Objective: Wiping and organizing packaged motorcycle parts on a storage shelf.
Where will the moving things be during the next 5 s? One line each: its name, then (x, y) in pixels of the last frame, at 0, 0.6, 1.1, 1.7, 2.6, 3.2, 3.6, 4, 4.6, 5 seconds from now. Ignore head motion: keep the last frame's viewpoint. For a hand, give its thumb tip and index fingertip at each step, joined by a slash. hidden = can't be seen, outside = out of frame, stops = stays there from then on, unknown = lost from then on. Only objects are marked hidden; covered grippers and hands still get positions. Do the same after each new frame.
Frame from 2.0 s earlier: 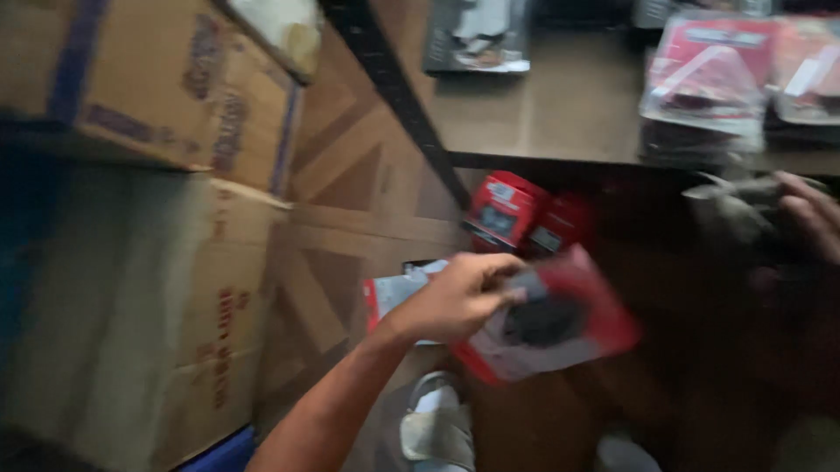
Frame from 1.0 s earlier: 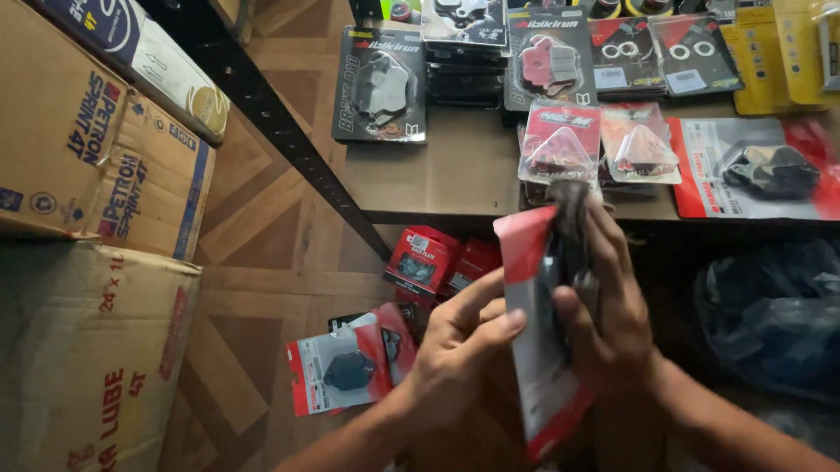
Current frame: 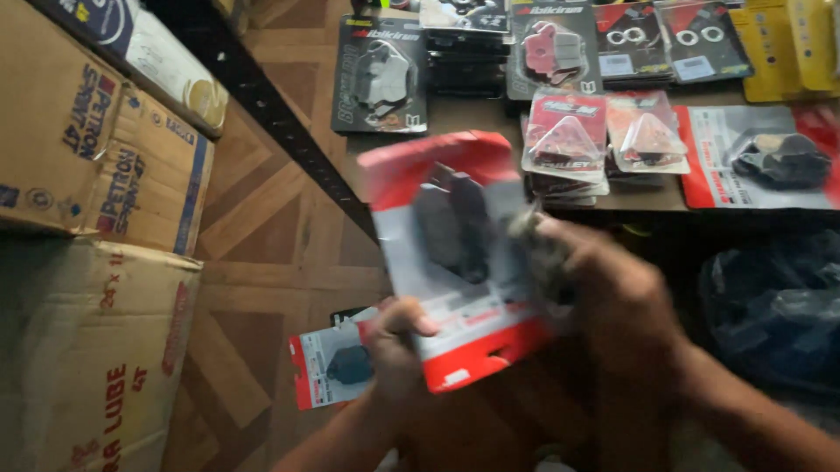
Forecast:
olive-gray wiping cloth: (545, 262) (616, 258) (534, 320) (522, 312) (538, 333) (525, 323) (529, 343) (552, 403) (559, 425) (554, 429)
red and white Yamaha brake pad pack: (453, 260) (515, 329) (533, 342) (494, 320) (507, 338) (496, 326) (501, 347) (522, 397) (541, 427) (520, 433)
small red triangular-blister pulley pack: (566, 134) (529, 144) (505, 148) (505, 148) (408, 173) (419, 257) (419, 257) (419, 257) (417, 250) (484, 305)
small red triangular-blister pulley pack: hidden (574, 169) (562, 161) (562, 161) (496, 152) (532, 143) (540, 146) (563, 151) stops
left hand: (424, 325)/(468, 305) (468, 378)/(489, 360) (487, 372)/(517, 342) (442, 356)/(472, 325) (457, 373)/(484, 347) (452, 360)/(473, 336) (462, 382)/(467, 380) (480, 425)/(516, 397) (498, 452)/(525, 443) (483, 429)/(506, 412)
right hand: (572, 269)/(547, 235) (654, 210)/(620, 195) (551, 313)/(545, 270) (539, 279)/(535, 201) (446, 194)/(461, 72) (548, 159)/(542, 125) (511, 161)/(559, 134) (487, 218)/(508, 212) (448, 279)/(455, 265) (524, 276)/(519, 263)

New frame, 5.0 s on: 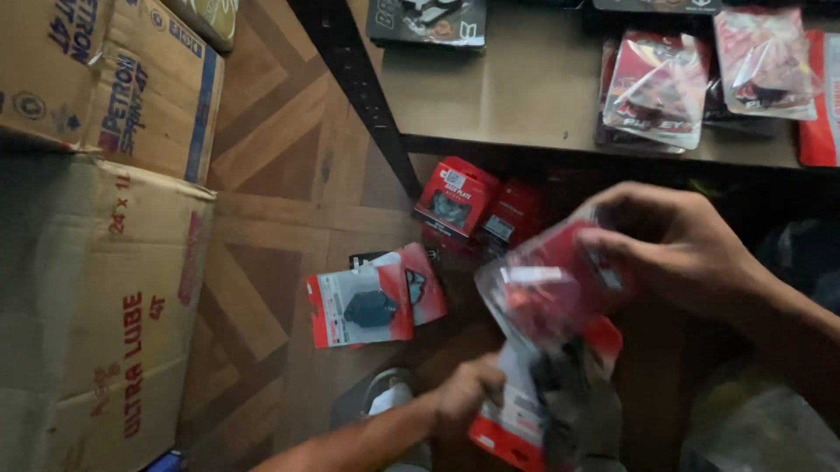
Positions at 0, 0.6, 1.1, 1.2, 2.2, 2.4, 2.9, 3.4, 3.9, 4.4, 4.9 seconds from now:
olive-gray wiping cloth: (577, 400) (582, 388) (592, 330) (591, 329) (573, 309) (562, 306) (559, 338) (643, 262) (584, 292) (617, 383) (624, 392)
red and white Yamaha brake pad pack: (541, 400) (552, 326) (552, 324) (550, 320) (556, 329) (516, 293) (514, 313) (560, 344) (555, 335) (627, 288) (641, 294)
small red triangular-blister pulley pack: (551, 278) (551, 293) (699, 90) (697, 50) (682, 70) stops
left hand: (502, 393)/(527, 378) (513, 357)/(527, 351) (494, 354)/(525, 331) (493, 356)/(527, 328) (497, 366)/(512, 376) (484, 325)/(497, 325) (466, 306)/(505, 319) (525, 355)/(539, 339) (521, 349)/(540, 324) (591, 391)/(620, 312) (592, 406)/(629, 325)
right hand: (588, 243)/(580, 227) (525, 342)/(555, 264) (684, 179)/(704, 93) (682, 118)/(705, 26) (567, 300)/(561, 229) (545, 352)/(542, 283) (555, 401)/(520, 366) (646, 299)/(607, 251) (576, 312)/(564, 274) (634, 324)/(604, 318) (638, 338)/(628, 310)

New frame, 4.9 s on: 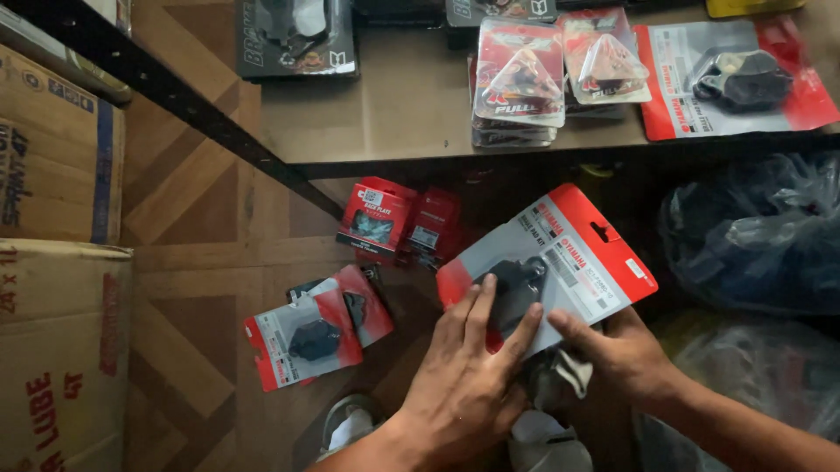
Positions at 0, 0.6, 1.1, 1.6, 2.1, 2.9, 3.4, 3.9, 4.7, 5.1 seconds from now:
olive-gray wiping cloth: (558, 371) (608, 347) (830, 180) (803, 193) (769, 211) (780, 98) (717, 169) (643, 253) (451, 275) (477, 267)
red and white Yamaha brake pad pack: (545, 278) (569, 278) (822, 76) (789, 80) (745, 85) (731, 75) (741, 73) (759, 71) stops
red and white Yamaha brake pad pack: (303, 340) (303, 340) (303, 340) (303, 340) (303, 340) (303, 340) (319, 343) (313, 347) (505, 263) (512, 281)
left hand: (524, 391)/(536, 309) (517, 375)/(522, 302) (512, 378)/(505, 303) (507, 380)/(498, 304) (510, 383)/(501, 308) (488, 375)/(473, 310) (322, 302)/(286, 296) (297, 341)/(276, 319) (467, 299)/(471, 223) (468, 322)/(471, 220)
right hand: (560, 318)/(551, 293) (609, 302)/(609, 319) (817, 263)/(814, 288) unknown

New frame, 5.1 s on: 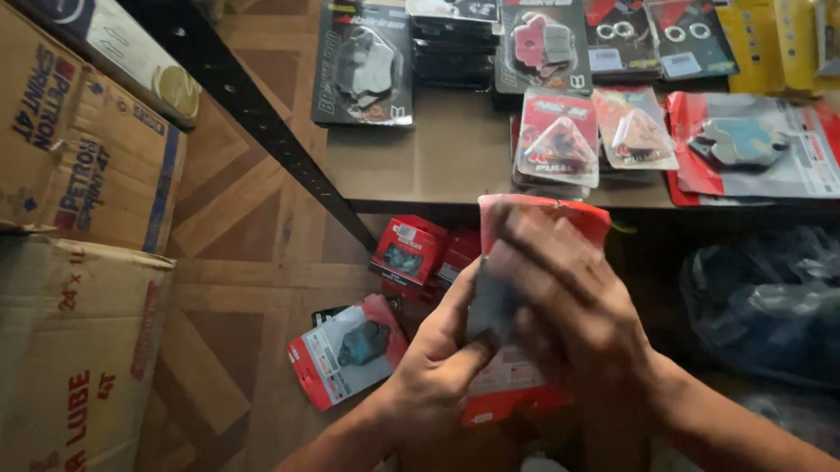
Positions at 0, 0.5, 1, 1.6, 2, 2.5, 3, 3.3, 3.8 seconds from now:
olive-gray wiping cloth: (505, 295) (555, 288) (590, 266) (577, 323) (532, 361) (553, 331) (609, 355) (517, 384) (505, 357)
red and white Yamaha brake pad pack: (538, 308) (543, 372) (527, 368) (457, 317) (446, 321) (463, 296) (548, 301) (525, 345) (552, 367)
left hand: (492, 346)/(502, 253) (515, 400)/(531, 313) (479, 328)/(498, 353) (413, 346)/(419, 311) (401, 340)/(396, 324) (411, 293)/(426, 317) (464, 308)/(462, 300) (442, 328)/(502, 326) (444, 360)/(492, 338)
right hand: (519, 309)/(502, 257) (563, 270)/(552, 277) (573, 267)/(587, 254) (551, 347)/(573, 297) (553, 395)/(525, 376) (546, 387)/(529, 369) (569, 372)/(562, 338) (504, 448)/(459, 422) (513, 402)/(467, 359)

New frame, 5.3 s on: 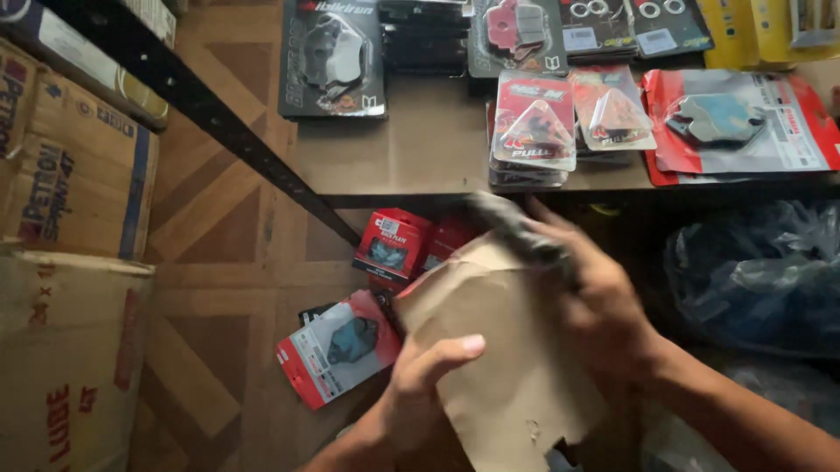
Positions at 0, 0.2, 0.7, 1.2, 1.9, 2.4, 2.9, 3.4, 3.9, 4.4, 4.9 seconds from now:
olive-gray wiping cloth: (525, 236) (583, 303) (641, 353) (789, 227) (744, 212) (726, 224) (722, 238) (710, 228) (619, 302) (538, 358) (519, 382)
red and white Yamaha brake pad pack: (505, 361) (479, 333) (564, 351) outside (791, 126) (793, 125) (766, 134) (758, 127) (677, 130) stops
left hand: (449, 331)/(495, 300) (477, 356)/(498, 324) (517, 408)/(584, 423) (512, 372)/(519, 344) (506, 373)/(510, 336) (502, 375)/(506, 336) (503, 377)/(506, 337) (500, 379)/(499, 357) (340, 329)/(328, 336) (346, 354)/(340, 320) (364, 357)/(350, 315)
right hand: (546, 283)/(536, 228) (589, 288)/(566, 276) (608, 388)/(590, 325) (819, 155)/(757, 156) (803, 189)/(791, 203) (780, 170)/(762, 180) (758, 178)/(748, 190) (775, 167)/(754, 191) (637, 266)/(629, 282) (540, 361)/(526, 350) (508, 385)/(515, 386)

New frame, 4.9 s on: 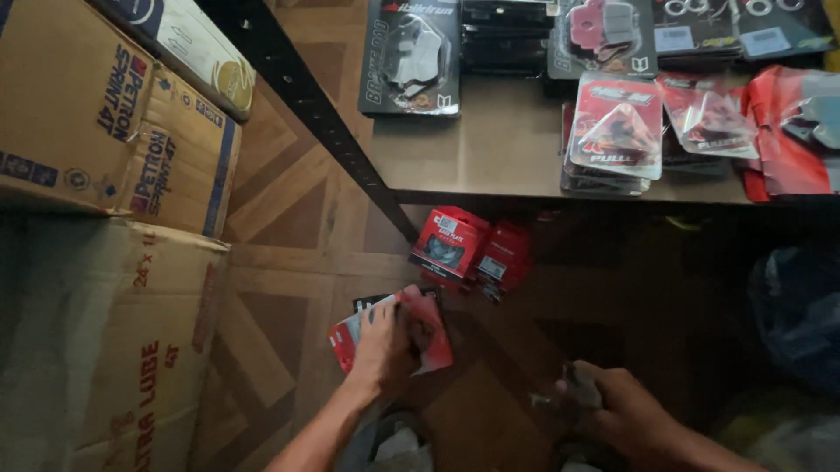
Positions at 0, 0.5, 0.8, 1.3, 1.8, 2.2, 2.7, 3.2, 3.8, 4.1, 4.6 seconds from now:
olive-gray wiping cloth: (575, 396) (589, 346) (536, 341) (539, 314) (550, 329) (570, 337) (564, 297) (573, 296) (584, 269) (527, 402) (535, 334)
red and white Yamaha brake pad pack: (391, 334) (491, 368) (558, 377) (556, 376) (543, 347) (529, 343) (565, 373) (575, 378) (556, 382) (511, 305) (566, 310)
left hand: (414, 351)/(404, 309) (494, 376)/(496, 351) (509, 359)/(565, 347) (451, 336)/(528, 306) (438, 312)/(510, 308) (445, 316)/(500, 298) (495, 314)/(552, 304) (505, 318)/(570, 320) (495, 314)/(567, 303) (413, 277)/(490, 269) (450, 278)/(527, 289)
right hand: (563, 397)/(570, 400) (598, 367)/(581, 338) (551, 410)/(519, 366) (526, 402)/(522, 332) (515, 414)/(485, 365) (551, 427)/(528, 393) (542, 364)/(532, 312) (549, 378)/(555, 316) (575, 342)/(593, 289) (561, 444)/(543, 420) (584, 387)/(565, 359)

